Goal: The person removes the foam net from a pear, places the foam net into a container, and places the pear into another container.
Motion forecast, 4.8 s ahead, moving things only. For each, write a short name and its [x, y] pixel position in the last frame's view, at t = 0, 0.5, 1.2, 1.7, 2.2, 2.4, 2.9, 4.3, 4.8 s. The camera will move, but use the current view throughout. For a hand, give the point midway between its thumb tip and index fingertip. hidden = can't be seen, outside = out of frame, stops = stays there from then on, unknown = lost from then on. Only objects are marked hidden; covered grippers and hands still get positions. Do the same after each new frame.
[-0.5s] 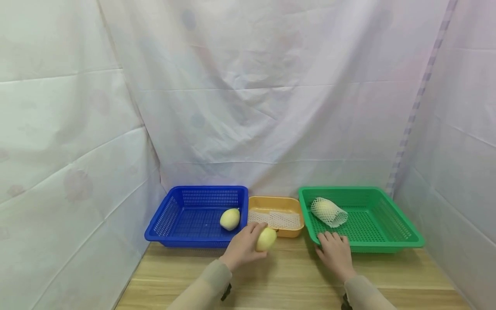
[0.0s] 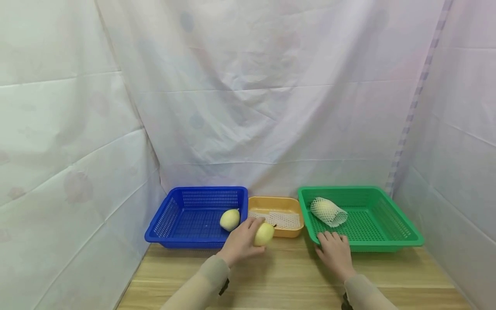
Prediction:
yellow pear: [263, 234] [258, 231] [244, 224] [239, 222] [235, 219] [232, 218] [228, 216] [214, 203] [212, 200]
left hand: [265, 235] [260, 232] [245, 224] [240, 221] [236, 220] [233, 219] [229, 216] [214, 202] [212, 200]

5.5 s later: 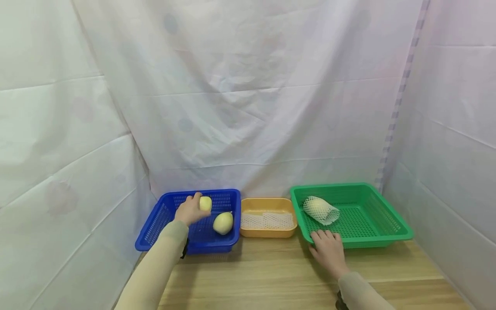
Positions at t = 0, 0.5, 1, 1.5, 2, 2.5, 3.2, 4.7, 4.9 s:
yellow pear: [205, 205] [204, 210] [202, 217] [202, 226] [204, 227] [205, 227] [207, 228] [209, 233] [210, 233]
left hand: [204, 205] [204, 209] [203, 217] [205, 224] [207, 225] [208, 225] [210, 226] [210, 235] [210, 234]

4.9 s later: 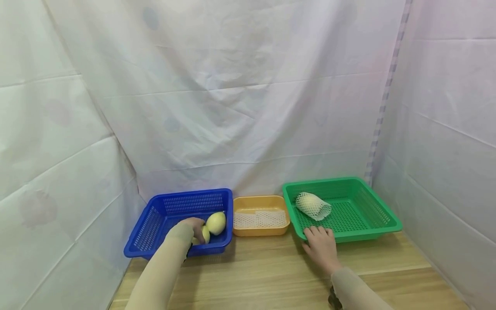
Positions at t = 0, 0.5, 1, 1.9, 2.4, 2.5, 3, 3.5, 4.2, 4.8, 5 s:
left hand: [203, 236] [203, 236] [202, 233] [200, 229] [199, 227] [200, 225] [199, 221] [207, 222] [221, 232] [228, 247] [228, 243]

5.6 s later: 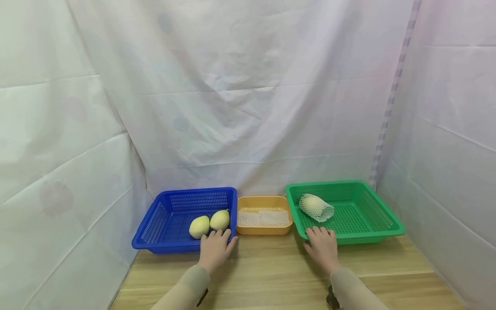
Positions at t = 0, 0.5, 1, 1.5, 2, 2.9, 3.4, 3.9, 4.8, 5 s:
right hand: [307, 240] [307, 240] [306, 240] [306, 241] [305, 241] [298, 230] [302, 212] [309, 200] [312, 196] [313, 197]

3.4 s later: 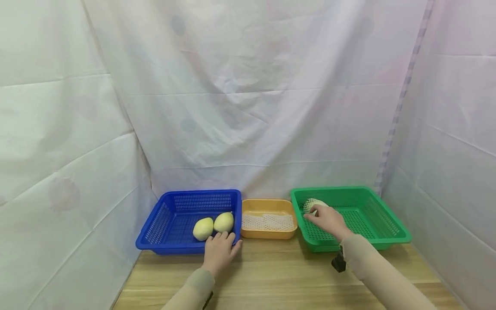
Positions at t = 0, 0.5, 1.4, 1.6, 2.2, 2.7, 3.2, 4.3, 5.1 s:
pear in white foam net: [318, 211] [318, 211] [318, 211] [318, 211] [319, 211] [318, 211] [317, 214] [316, 220] [316, 221]
right hand: [307, 217] [315, 204] [318, 200] [318, 201] [316, 206] [315, 206] [314, 206] [316, 213] [314, 218]

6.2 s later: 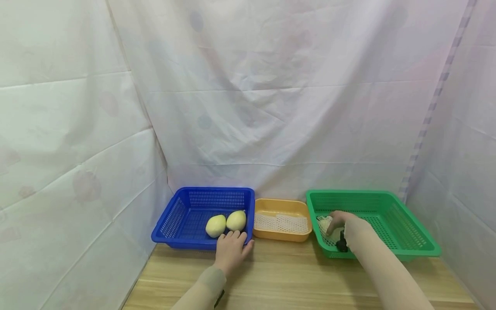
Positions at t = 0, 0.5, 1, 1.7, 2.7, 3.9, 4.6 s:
pear in white foam net: [332, 228] [331, 228] [331, 229] [330, 230] [330, 222] [333, 211] [333, 210]
right hand: [329, 227] [328, 228] [328, 229] [328, 232] [329, 222] [332, 212] [332, 213]

